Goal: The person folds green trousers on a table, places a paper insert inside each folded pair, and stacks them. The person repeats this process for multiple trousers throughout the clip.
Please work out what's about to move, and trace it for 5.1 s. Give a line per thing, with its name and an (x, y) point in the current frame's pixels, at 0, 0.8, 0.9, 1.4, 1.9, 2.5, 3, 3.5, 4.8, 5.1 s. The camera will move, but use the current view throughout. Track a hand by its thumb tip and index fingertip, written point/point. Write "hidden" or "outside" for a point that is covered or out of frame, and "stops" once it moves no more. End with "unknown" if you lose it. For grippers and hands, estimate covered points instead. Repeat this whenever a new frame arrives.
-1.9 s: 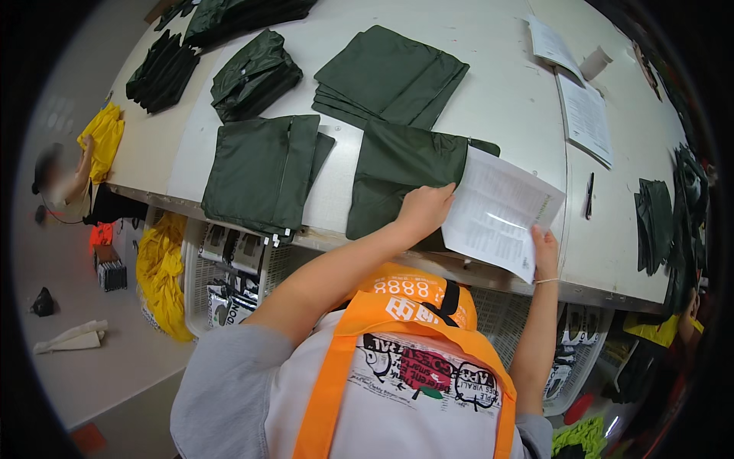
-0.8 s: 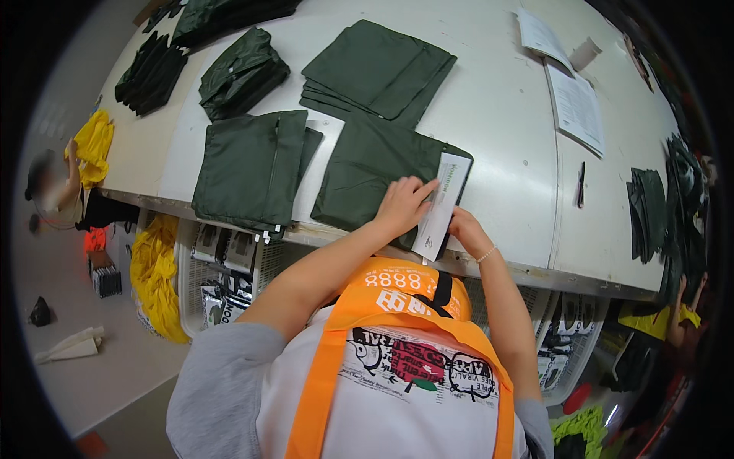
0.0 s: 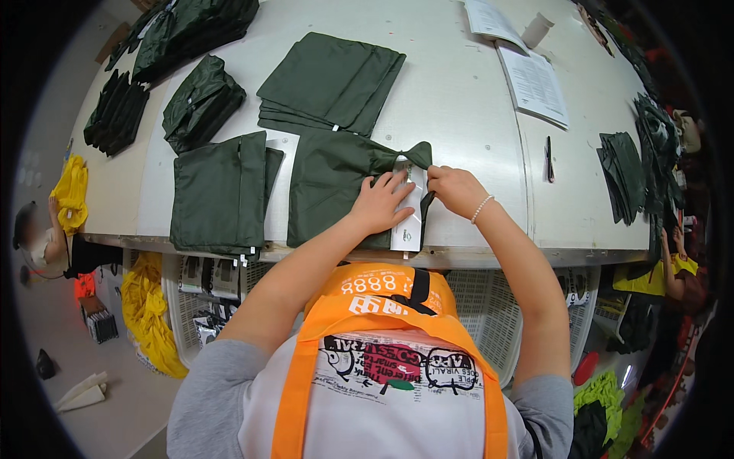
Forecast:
green fabric zip pouch: (350, 187) (359, 190) (358, 192) (372, 198) (231, 184) (228, 192) (220, 186) stops
green fabric zip pouch: (331, 78) (331, 78) (331, 78) (331, 78) (331, 78) (342, 97) (372, 153) (373, 157) (366, 167) (360, 162)
printed paper insert: (408, 209) (412, 189) (410, 178) (407, 200) (264, 185) (233, 198) (243, 174) stops
printed paper insert: (533, 85) (533, 85) (533, 85) (533, 85) (533, 85) (533, 85) (533, 83) (530, 78) (488, 210) (456, 224)
left hand: (407, 212)/(411, 184) (406, 228)/(417, 184) (402, 232)/(419, 192) (329, 187)/(299, 172) (195, 175)/(169, 162) (216, 160)/(193, 150) (392, 212)/(387, 174) (396, 208)/(391, 171) (395, 181)/(389, 175) (384, 176)/(380, 174)
right hand: (435, 191)/(436, 192) (428, 222)/(425, 218) (424, 226)/(420, 221) (422, 227)/(434, 210) (290, 206)/(296, 190) (373, 168)/(373, 161) (517, 110)/(528, 110) (526, 104)/(529, 109) (527, 262)/(523, 257) (513, 261)/(508, 257)

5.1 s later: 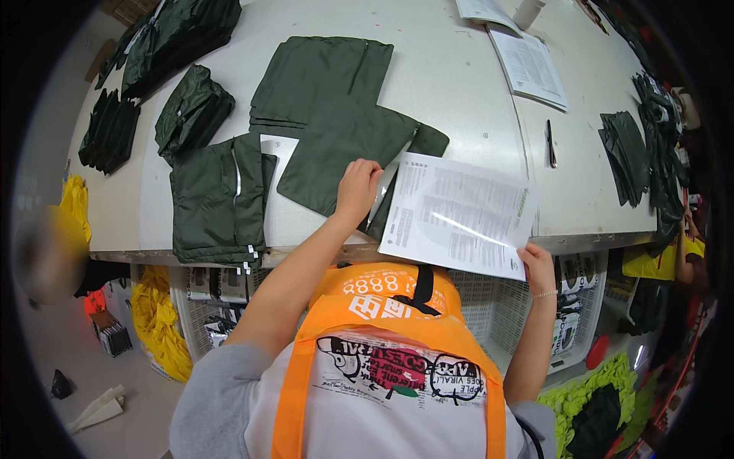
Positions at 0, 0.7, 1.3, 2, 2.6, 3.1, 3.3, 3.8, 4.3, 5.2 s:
green fabric zip pouch: (356, 161) (360, 175) (362, 173) (361, 182) (374, 179) (383, 191) (276, 177) (216, 194) (209, 201) (209, 201)
green fabric zip pouch: (321, 76) (321, 76) (321, 76) (321, 76) (321, 76) (321, 76) (321, 76) (321, 76) (322, 83) (330, 171)
printed paper insert: (459, 216) (444, 195) (421, 193) (414, 194) (418, 190) (423, 151) (327, 120) hidden hidden hidden
printed paper insert: (529, 68) (529, 68) (529, 68) (529, 68) (529, 68) (529, 68) (529, 68) (529, 68) (523, 60) (462, 162)
left hand: (380, 173)/(376, 172) (402, 187)/(399, 184) (399, 194)/(394, 192) (413, 201)/(417, 172) (417, 211)/(421, 173) (331, 193)/(318, 184) (230, 189)/(217, 185) (215, 191)/(195, 186) (361, 119)/(345, 93) (374, 218)/(356, 188)
right hand: (519, 251)/(514, 247) (470, 219)/(464, 216) (420, 210)/(417, 207) (426, 194)/(421, 186) (429, 232)/(426, 225) (432, 216)/(440, 206) (362, 204)/(366, 190) (417, 90)/(419, 82) (508, 88)/(507, 91) (489, 211)/(483, 195)

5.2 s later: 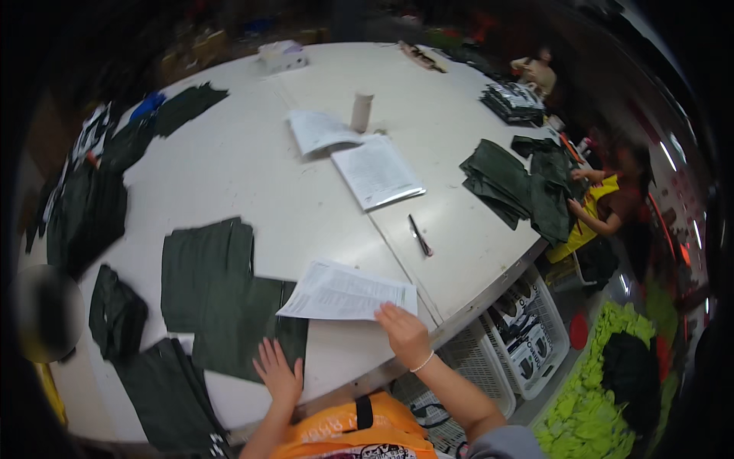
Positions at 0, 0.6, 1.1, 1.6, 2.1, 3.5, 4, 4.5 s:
green fabric zip pouch: (250, 325) (243, 308) (255, 308) (260, 307) (255, 319) (272, 325) (274, 324) (292, 321)
printed paper insert: (347, 293) (331, 307) (373, 318) (388, 320) (357, 323) (323, 321) (327, 321) (322, 298)
left hand: (302, 352)/(277, 332) (309, 337)/(299, 323) (305, 322)/(310, 322) (289, 308)/(280, 307) (296, 327)/(290, 325) (329, 335)/(322, 309) (336, 350)/(326, 303) (319, 336)/(298, 309)
right hand: (391, 316)/(380, 306) (381, 348)/(371, 342) (430, 329)/(424, 327) (444, 338)/(437, 334) (411, 322)/(408, 324) (349, 323)/(349, 323) (352, 358)/(351, 354) (349, 341)/(361, 327)

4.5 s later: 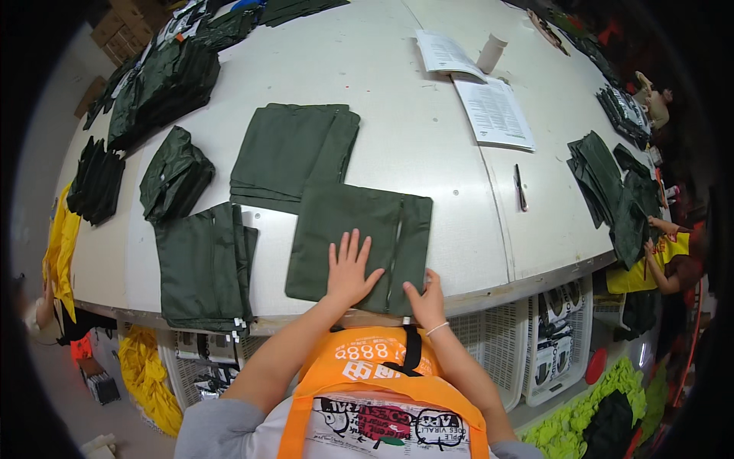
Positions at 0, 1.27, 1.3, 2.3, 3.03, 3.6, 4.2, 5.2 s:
green fabric zip pouch: (358, 247) (206, 272) (204, 271) (200, 261) stops
green fabric zip pouch: (292, 149) (294, 146) (293, 146) (347, 229) (347, 232) (309, 231) (333, 223) (327, 223)
printed paper insert: (399, 229) (226, 285) (223, 284) hidden hidden hidden hidden hidden
printed paper insert: (494, 111) (494, 111) (494, 111) (495, 110) (479, 127) (395, 236) (436, 246) (430, 273)
left hand: (380, 270)/(368, 236) (200, 261)/(179, 268) (199, 259)/(178, 265) (372, 270)/(363, 238) (372, 264)/(361, 232) (378, 265)/(373, 249) (362, 259)/(359, 240) (354, 245)/(352, 243)
right hand: (409, 283)/(423, 273) (326, 209)/(329, 184) (329, 214)/(333, 189) (473, 152)/(482, 136) (480, 164)/(479, 164) (447, 283)/(448, 276) (472, 286)/(467, 282) (485, 296)/(480, 292)

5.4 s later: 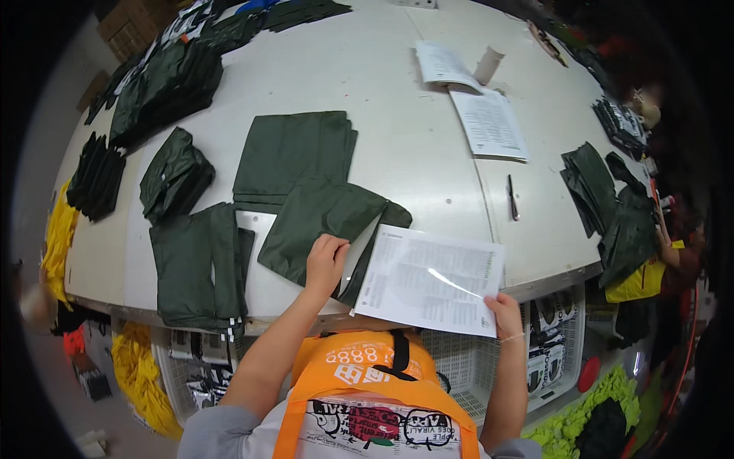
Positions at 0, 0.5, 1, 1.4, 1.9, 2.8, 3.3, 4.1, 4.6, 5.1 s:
green fabric zip pouch: (323, 229) (334, 239) (337, 245) (334, 246) (330, 250) (346, 245) (352, 257) (197, 265) (189, 257) (189, 257)
green fabric zip pouch: (292, 151) (292, 151) (292, 151) (292, 151) (292, 151) (292, 151) (292, 151) (292, 151) (299, 158) (329, 217)
printed paper insert: (430, 280) (413, 265) (391, 267) (388, 263) (382, 260) (383, 246) (386, 243) hidden hidden hidden
left hand: (350, 244)/(348, 243) (368, 262)/(366, 260) (372, 265)/(370, 264) (368, 265)/(365, 264) (365, 267)/(386, 246) (387, 296)/(392, 264) (299, 251)/(278, 233) (200, 266)/(181, 261) (326, 193)/(318, 171) (347, 234)/(337, 203)
right hand: (485, 295)/(479, 291) (444, 279)/(441, 274) (396, 270)/(394, 267) (396, 265)/(386, 267) (396, 264)/(393, 258) (392, 309)/(396, 304) (402, 280)/(419, 270) (251, 244)/(255, 231) (339, 197)/(341, 191) (410, 186)/(413, 181)

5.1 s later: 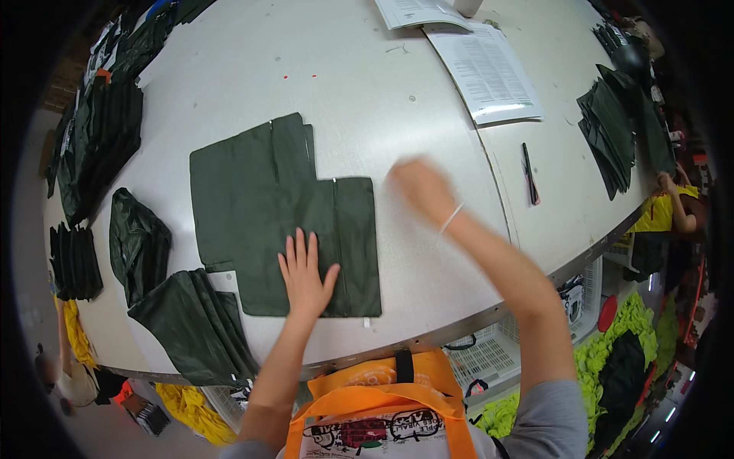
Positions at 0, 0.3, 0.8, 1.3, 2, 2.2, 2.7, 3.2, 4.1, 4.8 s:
green fabric zip pouch: (307, 247) (306, 269) (306, 272) (288, 288) (331, 290) (333, 296) (308, 304) (306, 312) (297, 320) (285, 309)
printed paper insert: (487, 73) (486, 73) (455, 92) (371, 252) (614, 190) (577, 189) (440, 274) (395, 283) (384, 288) (349, 289)
left hand: (333, 266)/(310, 235) (337, 291)/(314, 261) (360, 289)/(338, 258) (371, 293)/(370, 276) (369, 307)/(347, 280) (365, 306)/(357, 292) (354, 311)/(351, 303) (364, 313)/(361, 304) (354, 313)/(351, 306) (350, 306)/(342, 278)
right hand: (396, 193)/(398, 184) (478, 118)/(481, 118) (477, 157)/(469, 146) (436, 314)/(441, 298) (611, 263)/(612, 251) (589, 269)/(587, 256) (506, 288)/(500, 277) (408, 304)/(404, 284) (390, 307)/(385, 291) (363, 292)/(348, 286)

